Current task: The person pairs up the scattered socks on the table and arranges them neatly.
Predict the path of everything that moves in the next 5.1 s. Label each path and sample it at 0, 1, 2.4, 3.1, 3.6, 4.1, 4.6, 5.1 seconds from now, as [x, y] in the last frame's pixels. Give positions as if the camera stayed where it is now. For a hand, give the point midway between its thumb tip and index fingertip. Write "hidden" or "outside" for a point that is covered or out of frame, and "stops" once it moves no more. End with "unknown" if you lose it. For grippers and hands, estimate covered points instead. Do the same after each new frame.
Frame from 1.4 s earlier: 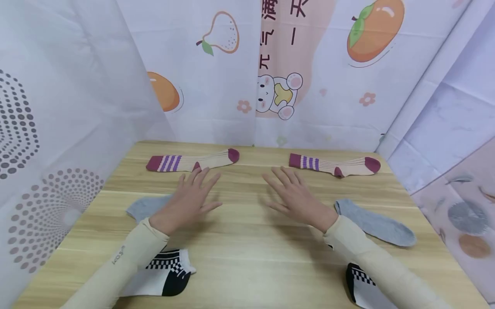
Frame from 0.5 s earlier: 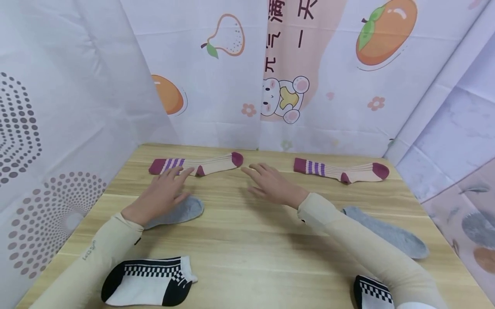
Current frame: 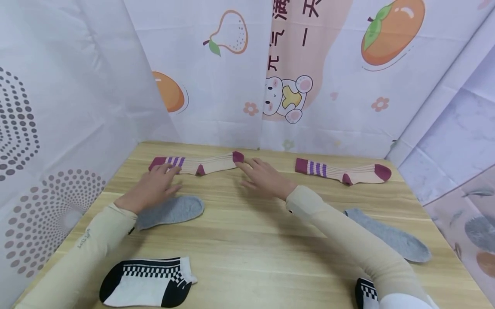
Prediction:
beige sock with purple stripes: [199, 165] [198, 166] [210, 171] [233, 176] [250, 187] [267, 207] [273, 223] [275, 225]
left hand: [177, 178] [160, 161] [160, 168] [181, 169] [198, 179] [214, 198] [222, 216] [224, 223]
right hand: [235, 173] [231, 160] [257, 165] [284, 173] [303, 185] [323, 201] [327, 215] [328, 218]

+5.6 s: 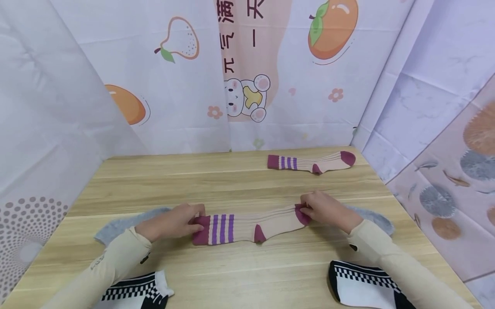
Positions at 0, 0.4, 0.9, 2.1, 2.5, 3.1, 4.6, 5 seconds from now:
beige sock with purple stripes: [312, 163] [312, 163] [312, 163] [312, 163] [312, 163] [311, 165] [302, 170] [294, 170]
left hand: [200, 227] [207, 213] [227, 197] [269, 163] [276, 157] [271, 162] [250, 162] [240, 164]
right hand: [302, 212] [308, 206] [320, 194] [350, 162] [350, 150] [348, 163] [354, 169] [348, 170]

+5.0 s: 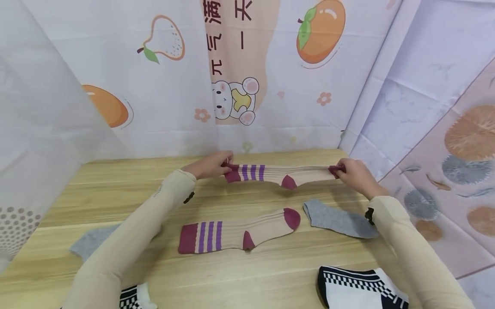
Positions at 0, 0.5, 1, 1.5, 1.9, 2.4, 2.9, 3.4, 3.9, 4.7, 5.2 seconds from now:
beige sock with purple stripes: [284, 174] [272, 184] [261, 197] [250, 217] [243, 231] [242, 234] [241, 235] [242, 235] [240, 235] [239, 225] [238, 218]
left hand: [229, 168] [212, 181] [196, 197] [181, 216] [177, 230] [180, 234] [187, 233] [203, 242] [217, 263] [217, 251] [218, 242]
right hand: [337, 173] [327, 180] [319, 190] [313, 206] [304, 216] [299, 217] [295, 216] [278, 229] [267, 248] [265, 237] [263, 230]

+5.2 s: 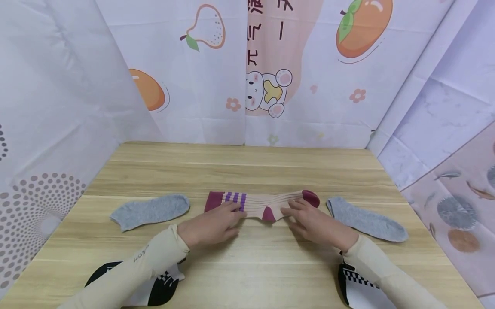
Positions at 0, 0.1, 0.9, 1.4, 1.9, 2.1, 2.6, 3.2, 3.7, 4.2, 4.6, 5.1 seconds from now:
beige sock with purple stripes: [263, 205] [262, 204] [260, 185] [260, 167] [259, 153] stops
gray ankle sock: [150, 211] [150, 211] [150, 211] [150, 211] [150, 211] [150, 211] [150, 211] [150, 211] [150, 211] [105, 227] [111, 227] [106, 227]
left hand: [241, 226] [241, 224] [240, 200] [241, 178] [242, 161] [243, 158] [236, 153] [198, 165] [152, 194] [124, 211] [121, 217] [120, 210]
right hand: [285, 220] [285, 218] [281, 196] [278, 176] [276, 160] [276, 156] [276, 158] [254, 161] [205, 183] [176, 205] [180, 210] [188, 199]

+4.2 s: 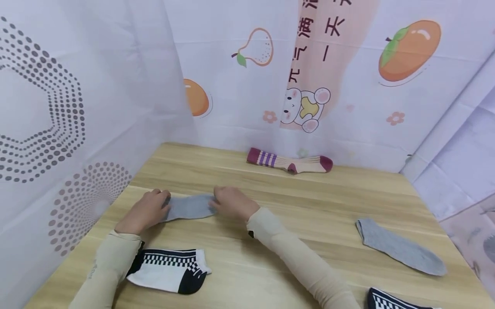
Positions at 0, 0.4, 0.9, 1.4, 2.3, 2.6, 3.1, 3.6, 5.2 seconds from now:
gray ankle sock: [188, 207] [190, 209] [195, 205] [215, 203] [253, 207] [267, 214] [293, 228] [301, 236] [306, 234]
left hand: [164, 204] [162, 209] [162, 202] [176, 198] [211, 201] [223, 206] [246, 218] [262, 223] [306, 210]
right hand: [211, 205] [213, 210] [222, 201] [243, 198] [281, 203] [294, 213] [316, 229] [319, 239] [382, 225]

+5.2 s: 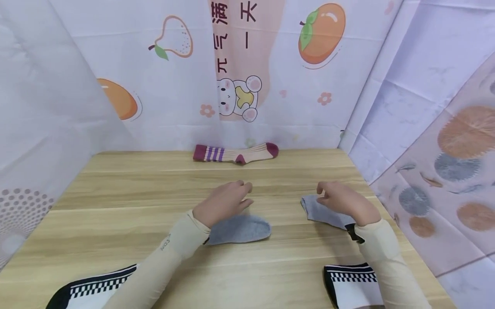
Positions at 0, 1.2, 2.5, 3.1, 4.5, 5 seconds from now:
gray ankle sock: [331, 215] [335, 213] [320, 197] [299, 194] [230, 223] [227, 224]
left hand: [249, 200] [308, 202] [290, 190] [266, 189] [198, 222] [200, 220]
right hand: [319, 199] [353, 204] [341, 193] [320, 187] [256, 208] [252, 213]

